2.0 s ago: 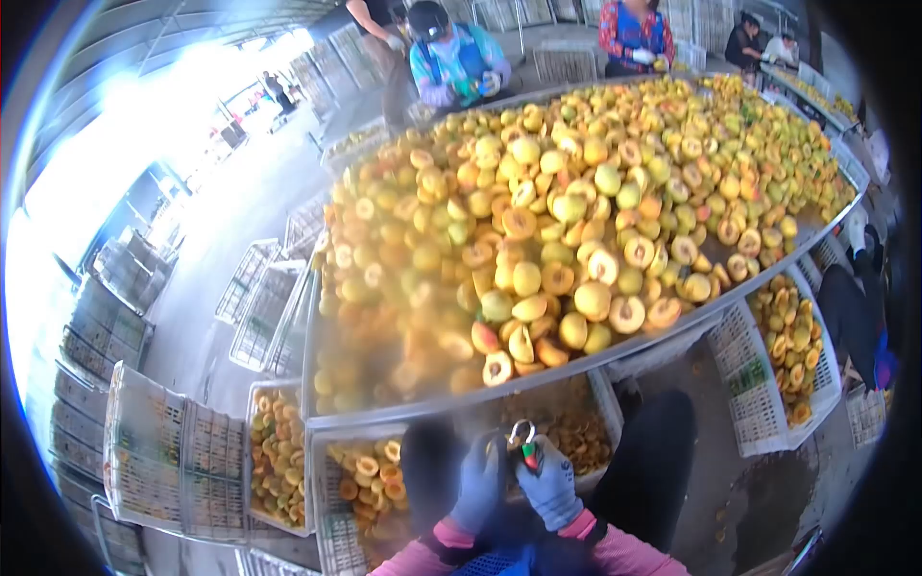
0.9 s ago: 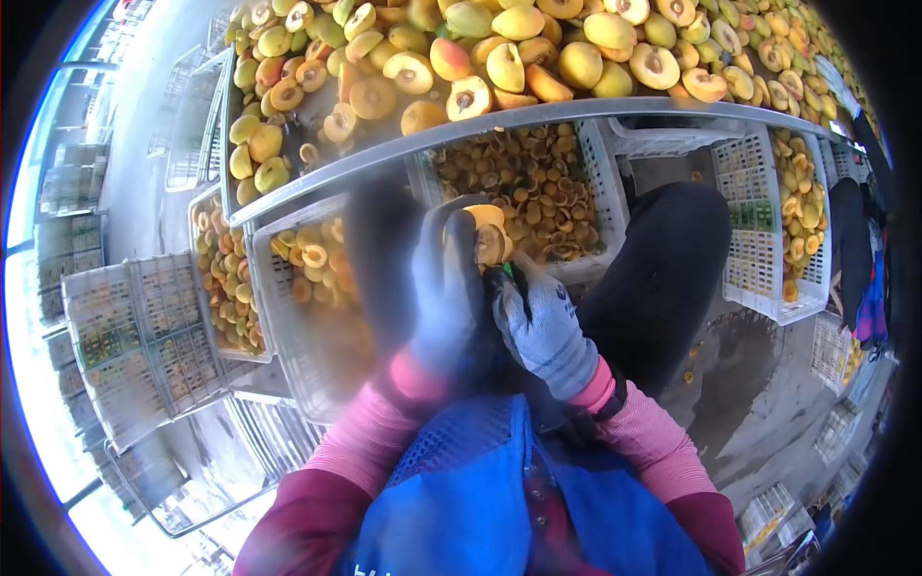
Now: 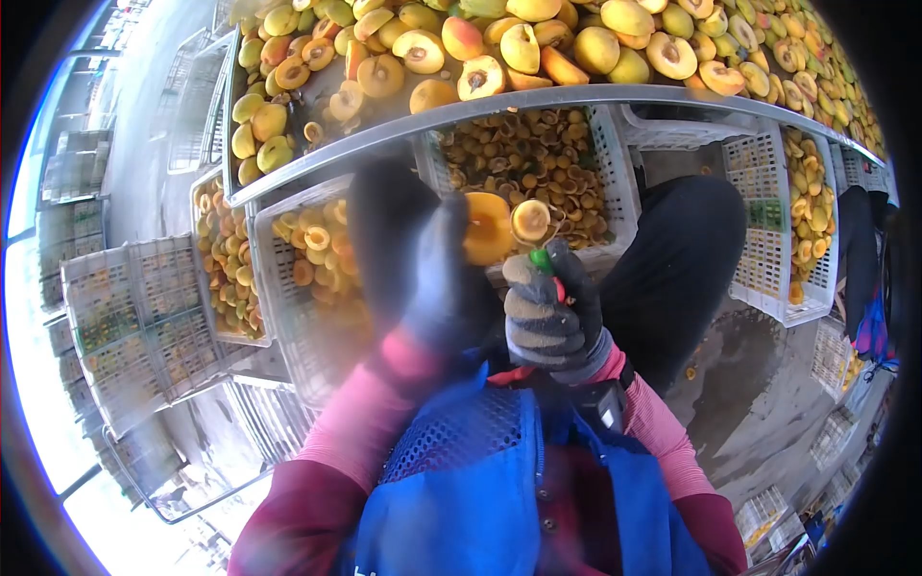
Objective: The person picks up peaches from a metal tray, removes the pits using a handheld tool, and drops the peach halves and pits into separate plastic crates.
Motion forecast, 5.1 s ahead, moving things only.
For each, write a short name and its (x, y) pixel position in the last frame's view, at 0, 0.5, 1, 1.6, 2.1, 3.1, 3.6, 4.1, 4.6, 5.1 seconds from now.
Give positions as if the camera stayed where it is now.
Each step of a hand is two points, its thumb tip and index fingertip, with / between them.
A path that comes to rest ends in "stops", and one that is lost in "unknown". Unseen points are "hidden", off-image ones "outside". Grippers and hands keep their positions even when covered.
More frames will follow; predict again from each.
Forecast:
red and green pitting tool: (543, 264) (521, 248) (550, 206) (525, 233) (525, 271) (540, 234) (527, 187) (515, 237) (520, 247) (516, 269)
yellow peach half: (434, 96) (434, 96) (472, 111) (513, 194) (528, 214) hidden hidden hidden hidden hidden
yellow peach half: (380, 75) (380, 75) (380, 75) (380, 75) (380, 75) (359, 59) (478, 201) (491, 200) (509, 204) (501, 217)
left hand: (476, 237)/(457, 197) (433, 104)/(401, 89) (459, 128)/(468, 69) (485, 164)/(505, 162) (522, 194)/(529, 183) (394, 74)/(369, 57) (493, 222)/(483, 174) (462, 183)/(486, 185) (496, 198)/(499, 184) (503, 206)/(513, 191)
right hand: (542, 242)/(537, 287) (525, 225)/(499, 245) (552, 180)/(523, 196) (513, 247)/(517, 232) (534, 242)/(512, 285) (544, 208)/(524, 235) (513, 204)/(506, 184) (506, 246)/(510, 231) (515, 260)/(507, 231) (521, 242)/(507, 285)

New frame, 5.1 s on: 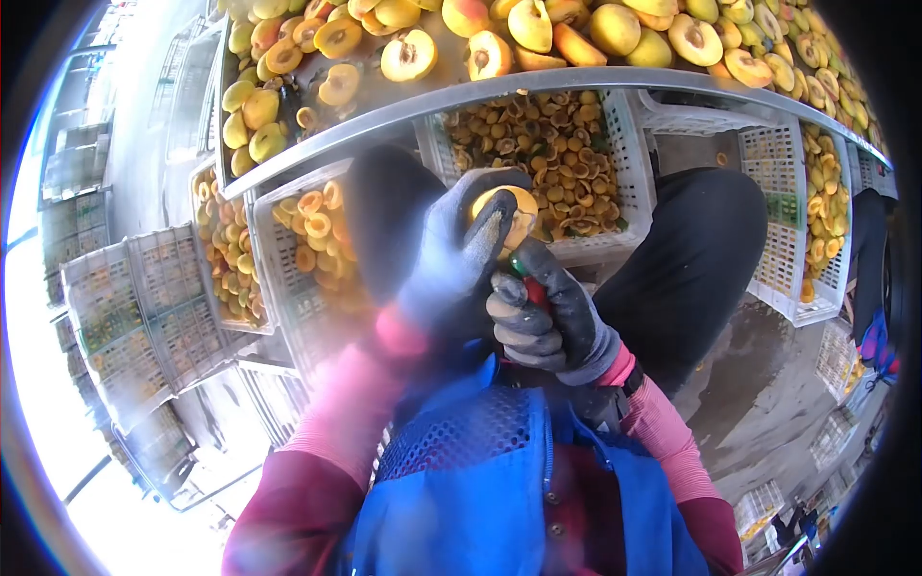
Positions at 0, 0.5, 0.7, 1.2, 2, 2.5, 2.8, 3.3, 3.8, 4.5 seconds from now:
red and green pitting tool: (524, 274) (550, 253) (543, 242) (555, 203) (539, 231) (537, 268) (541, 257) (534, 265) (555, 243) (516, 184)
yellow peach half: (509, 215) (371, 202) hidden hidden hidden hidden hidden hidden hidden hidden
yellow peach half: (409, 55) (409, 55) (409, 55) (483, 82) (519, 188) (516, 202) (529, 208) (530, 216) (310, 191) hidden
small yellow peach half: (339, 84) (339, 84) (339, 84) (339, 84) (339, 84) (339, 84) (339, 84) (339, 84) (339, 84) (493, 137)
left hand: (510, 204)/(522, 186) (348, 186)/(359, 176) (322, 139)/(297, 129) (491, 88)/(468, 59) (510, 200)/(503, 159) (517, 188)/(521, 171) (533, 198)/(536, 176) (513, 193)/(537, 188) (318, 177)/(298, 166) (489, 163)/(483, 115)
right hand: (530, 243)/(514, 292) (559, 219)/(550, 254) (548, 212)/(541, 237) (562, 180)/(532, 199) (530, 245)/(526, 224) (542, 229)/(522, 282) (551, 230)/(541, 275) (545, 237)/(539, 287) (561, 213)/(548, 242) (518, 198)/(498, 185)

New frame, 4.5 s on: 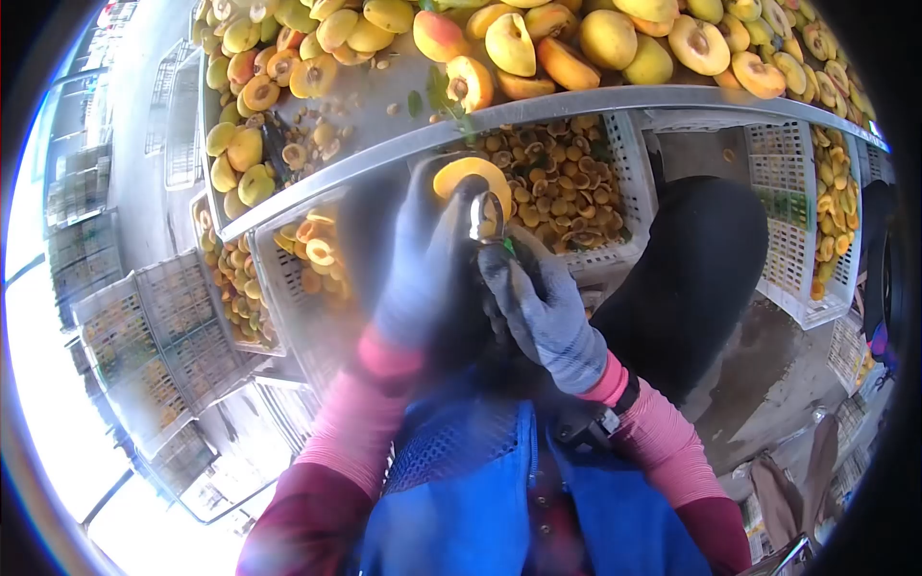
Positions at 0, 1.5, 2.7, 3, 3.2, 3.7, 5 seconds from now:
red and green pitting tool: (500, 242) (506, 310) (522, 335) (560, 316) (536, 322) (539, 283) (591, 261)
small yellow peach half: (474, 189) (508, 278) (509, 282) (476, 277) hidden hidden hidden
left hand: (472, 216)/(460, 168) (494, 261)/(506, 234) (510, 259)/(532, 253) (473, 275)/(491, 246) (302, 268)/(309, 241) outside (558, 335)/(562, 228)
right hand: (501, 261)/(482, 241) (505, 321)/(489, 315) (531, 305)/(525, 358) (564, 296)/(553, 351) (549, 289)/(536, 333) (541, 250)/(521, 291) (589, 287)/(555, 282)

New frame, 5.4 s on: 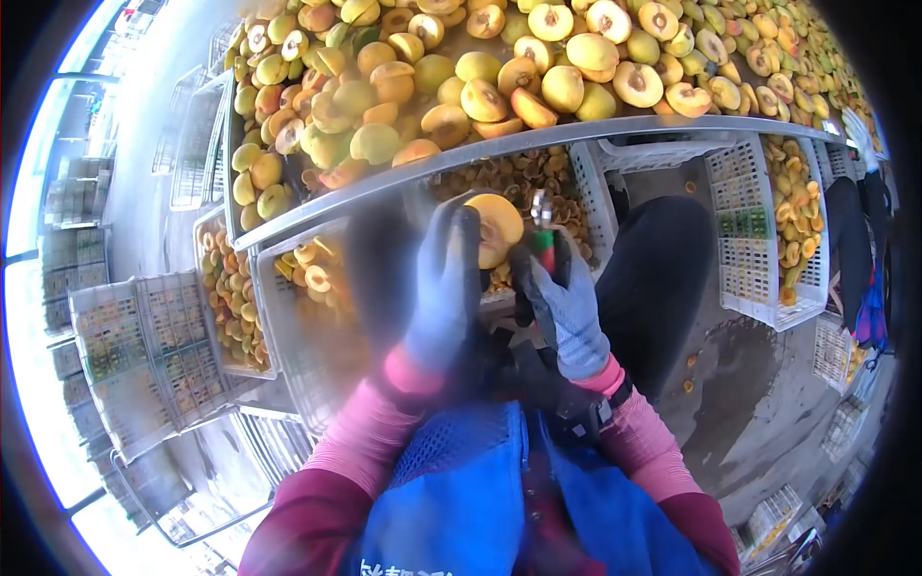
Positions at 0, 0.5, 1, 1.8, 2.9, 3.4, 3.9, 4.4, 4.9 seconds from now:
red and green pitting tool: (543, 240) (514, 280) (507, 291) (510, 298) (311, 141) (301, 139) (293, 138) stops
yellow peach half: (491, 229) (495, 244) (488, 253) (487, 265) hidden hidden hidden hidden hidden
left hand: (475, 224)/(475, 195) (490, 254)/(476, 216) (469, 240)/(480, 227) (471, 247)/(486, 240) (299, 180)/(284, 187) (304, 166)/(283, 177) (308, 172)/(285, 174) (309, 177)/(286, 174) (313, 168)/(288, 176)
right hand: (522, 258)/(524, 239) (505, 293)/(515, 276) (485, 315)/(487, 300) (503, 286)/(508, 327) (280, 156)/(290, 144) (270, 128)/(270, 103) outside outside (385, 204)/(384, 192)

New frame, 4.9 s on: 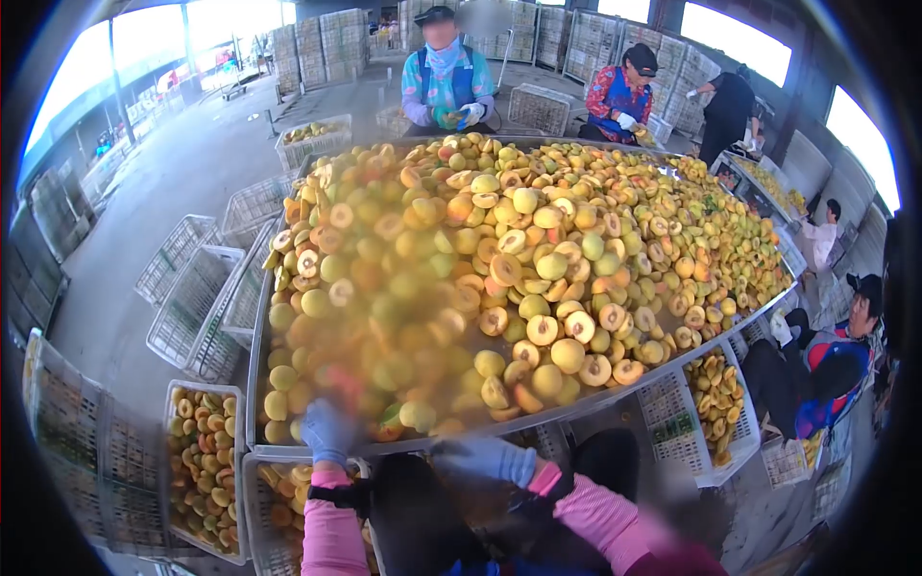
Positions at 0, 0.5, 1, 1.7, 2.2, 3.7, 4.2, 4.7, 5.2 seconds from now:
black pitting tool: (455, 235) (491, 363) (523, 485) (540, 487) (546, 488) (539, 487) (532, 497) (537, 513) (530, 518)
yellow peach half: hidden hidden hidden hidden hidden (508, 479) (492, 482) (518, 493) (520, 499)
left hand: (353, 413)/(327, 411) (343, 418)/(326, 426) (509, 511)/(502, 494) (505, 414)/(501, 368) (467, 413)/(462, 370) (505, 481)/(503, 470) (488, 479)/(484, 466) (514, 496)/(504, 478) (515, 498)/(509, 484)
right hand: (441, 462)/(432, 452) (508, 501)/(499, 492) (520, 511)/(507, 502) (545, 473)/(528, 475) (544, 495)/(537, 469) (527, 505)/(533, 487) (534, 512)/(531, 500) (533, 523)/(538, 515) (529, 525)/(528, 515)

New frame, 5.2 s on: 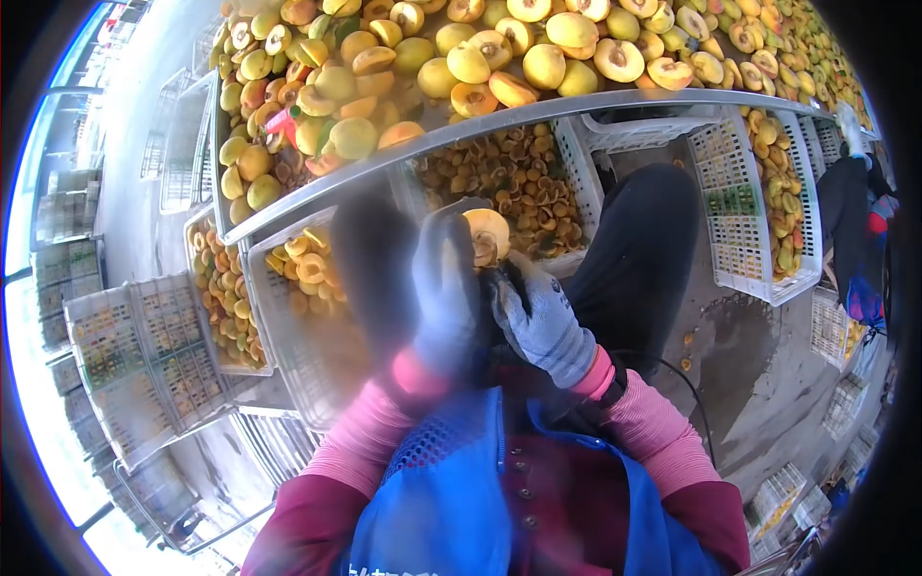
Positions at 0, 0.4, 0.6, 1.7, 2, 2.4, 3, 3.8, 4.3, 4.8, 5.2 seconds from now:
black pitting tool: (497, 272) (495, 288) (497, 287) (507, 195) (527, 176) (472, 252) (488, 268) (484, 279) (482, 283) (473, 293) (514, 268)
pale yellow peach half: (401, 137) (401, 137) (401, 137) (457, 173) (480, 211) (460, 221) (477, 234) (472, 241) (476, 245) (467, 251) (470, 252)
left hand: (472, 234)/(467, 210) (482, 232)/(492, 217) (479, 231)/(492, 221) (436, 183)/(443, 131) (456, 201)/(450, 159) (422, 207)/(455, 200) (477, 246)/(469, 209) (472, 230)/(478, 219) (472, 232)/(488, 229) (469, 241)/(478, 232) (456, 230)/(475, 229)
right hand: (493, 284)/(496, 265) (507, 267)/(488, 319) (510, 265)/(492, 309) (523, 180)/(491, 206) (498, 192)/(486, 181) (484, 267)/(486, 236) (480, 294)/(477, 269) (483, 273)/(477, 309) (494, 262)/(478, 311) (488, 268)/(478, 311) (521, 257)/(508, 301)

